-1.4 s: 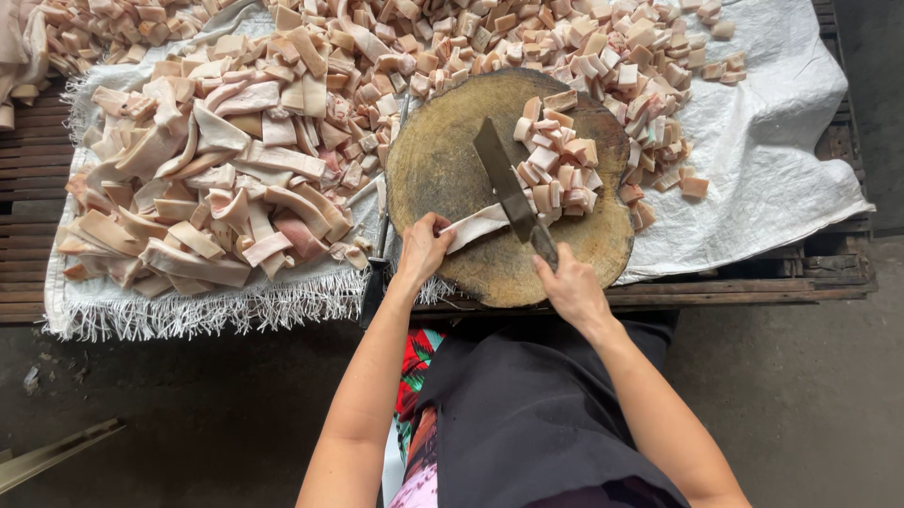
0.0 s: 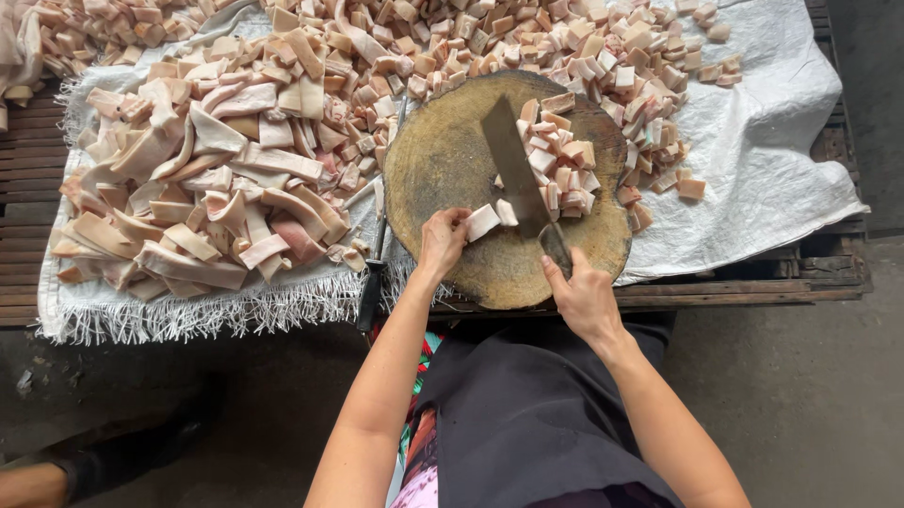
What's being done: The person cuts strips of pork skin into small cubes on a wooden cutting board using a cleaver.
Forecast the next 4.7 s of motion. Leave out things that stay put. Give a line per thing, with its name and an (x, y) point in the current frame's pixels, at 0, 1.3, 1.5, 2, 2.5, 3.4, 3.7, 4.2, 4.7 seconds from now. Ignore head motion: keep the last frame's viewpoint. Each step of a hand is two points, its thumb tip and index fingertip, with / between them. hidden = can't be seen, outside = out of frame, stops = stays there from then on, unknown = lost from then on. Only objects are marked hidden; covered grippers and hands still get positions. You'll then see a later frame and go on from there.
metal cleaver: (520, 176) (521, 217) (532, 202) (535, 200) (523, 181) (539, 113) (486, 195) (533, 124) (509, 152)
pale pork skin strip: (284, 162) (275, 161) (272, 158) (352, 137) (470, 217) (468, 221) (461, 227) (480, 218) (485, 216)
left hand: (466, 220)/(465, 211) (311, 165)/(303, 171) (311, 152)/(317, 164) (356, 178)/(363, 175) (437, 221)/(433, 215) (445, 225)/(441, 218) (442, 226)/(439, 221) (463, 219)/(460, 212) (461, 215)/(463, 212)
right hand: (544, 259)/(557, 270) (557, 283)/(574, 284) (560, 271)/(579, 274) (562, 269)/(579, 273) (548, 260)/(563, 268) (549, 242)/(559, 245) (523, 269)/(536, 275) (545, 245)/(556, 245) (537, 253)/(548, 258)

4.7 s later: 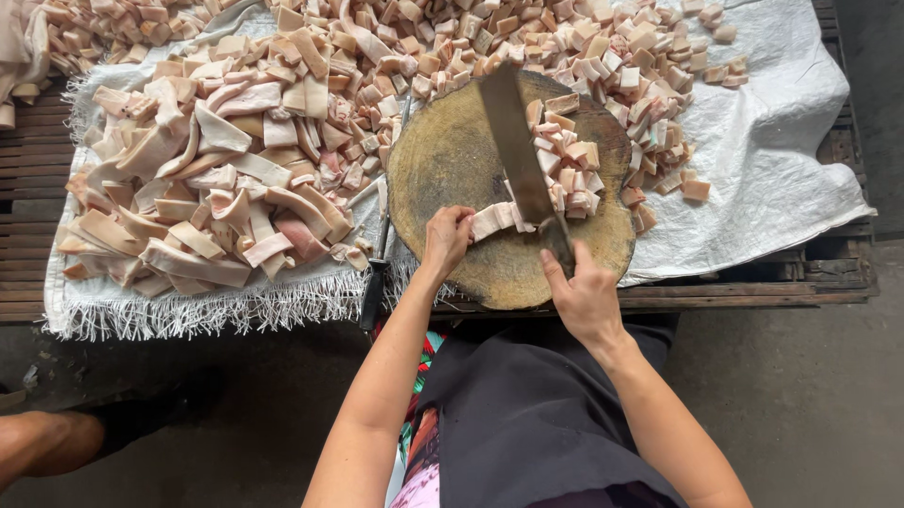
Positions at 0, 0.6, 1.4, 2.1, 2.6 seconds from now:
metal cleaver: (518, 155) (502, 183) (532, 219) (551, 231) (561, 223)
pork skin strip with a pink patch: (301, 207) (301, 207) (290, 209) (338, 208) (447, 204)
left hand: (469, 217)/(471, 214) (468, 221)/(468, 214) (340, 208)/(296, 219) (338, 208)/(335, 196) (528, 219)/(498, 156)
right hand: (545, 256)/(556, 261) (530, 264)/(541, 275) (569, 287)/(590, 285) (595, 282)/(615, 275) (615, 276)/(636, 269)

